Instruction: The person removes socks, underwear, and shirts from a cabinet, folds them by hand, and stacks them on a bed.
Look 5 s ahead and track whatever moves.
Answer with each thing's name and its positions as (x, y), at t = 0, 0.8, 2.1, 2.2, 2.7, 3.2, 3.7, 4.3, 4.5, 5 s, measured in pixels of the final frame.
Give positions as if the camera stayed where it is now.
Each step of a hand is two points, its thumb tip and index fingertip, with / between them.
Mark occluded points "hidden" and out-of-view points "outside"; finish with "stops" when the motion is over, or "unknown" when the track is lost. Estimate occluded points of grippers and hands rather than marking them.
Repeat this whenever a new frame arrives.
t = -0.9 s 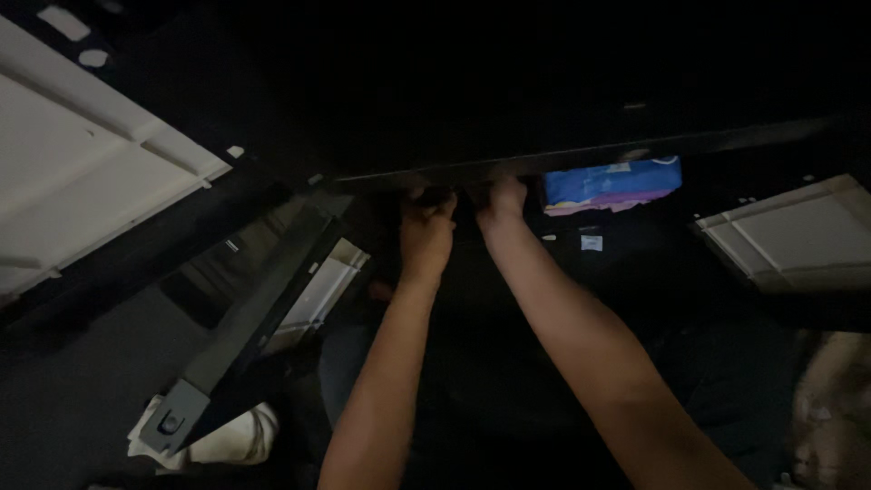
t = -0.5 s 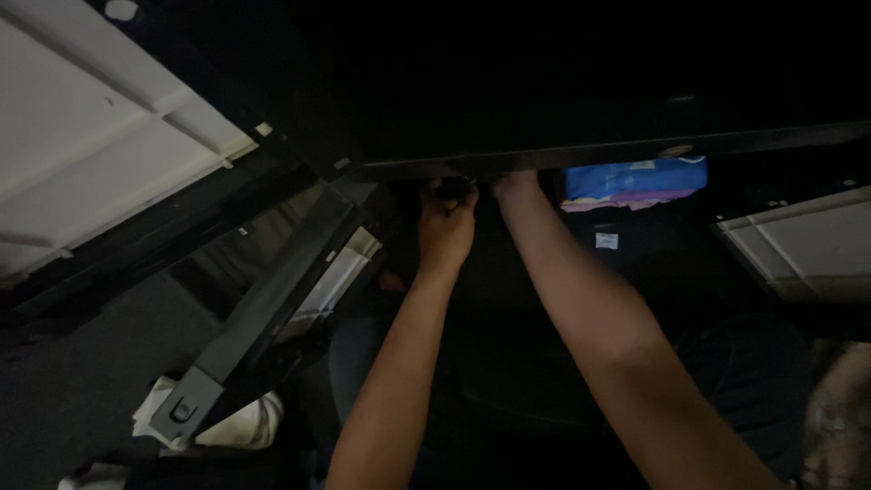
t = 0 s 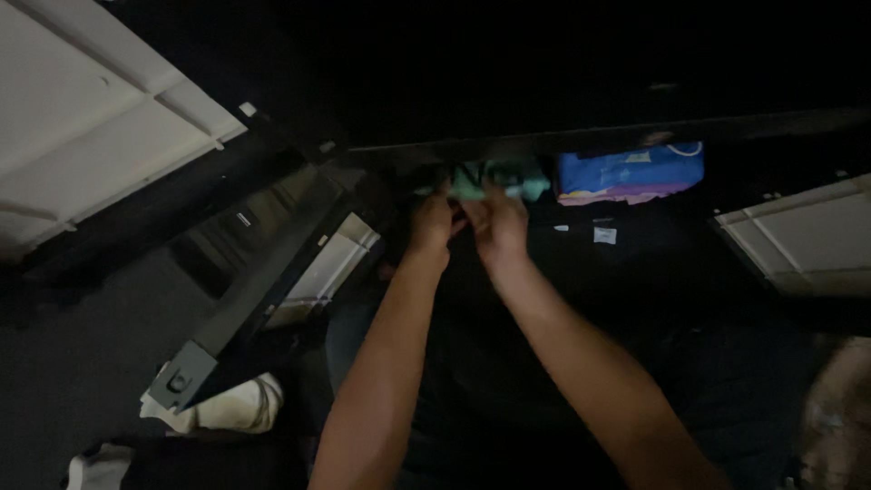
folded green TNG jersey: (483, 177) (500, 202) (509, 228) (509, 228) (618, 319) outside outside outside outside outside
left hand: (448, 181)/(458, 185) (444, 199)/(438, 204) (466, 213)/(443, 221) (463, 210)/(447, 217) (515, 265)/(517, 243) outside outside outside outside outside
right hand: (492, 186)/(487, 176) (536, 227)/(538, 223) (538, 232)/(533, 231) (539, 233)/(532, 232) (641, 292)/(624, 265) outside outside outside outside outside

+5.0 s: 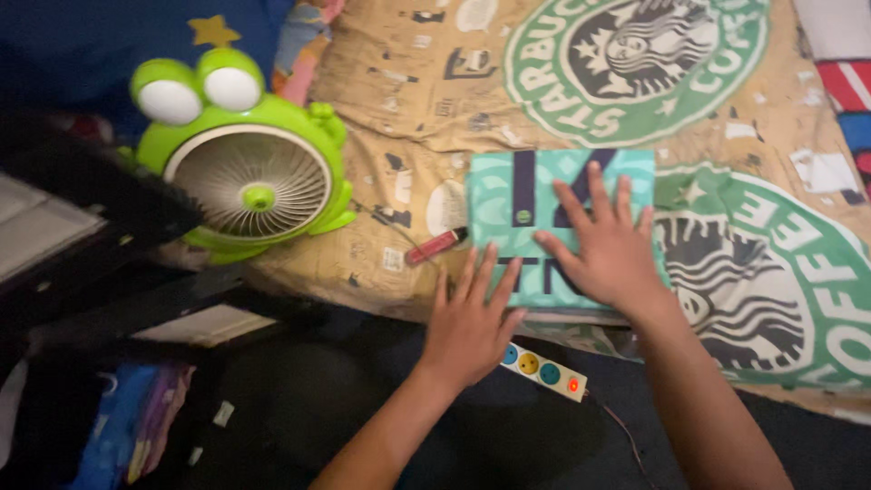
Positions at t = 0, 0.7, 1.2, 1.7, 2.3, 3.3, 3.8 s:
folded green TNG jersey: (561, 229) hidden hidden hidden hidden (433, 329) hidden
folded navy embroidered shirt: outside outside outside outside outside outside (547, 260)
left hand: (524, 312)/(516, 257) outside outside outside outside outside (423, 235)/(402, 194)
right hand: (538, 239)/(556, 180) outside outside outside outside (262, 465)/(264, 417) (629, 229)/(681, 153)

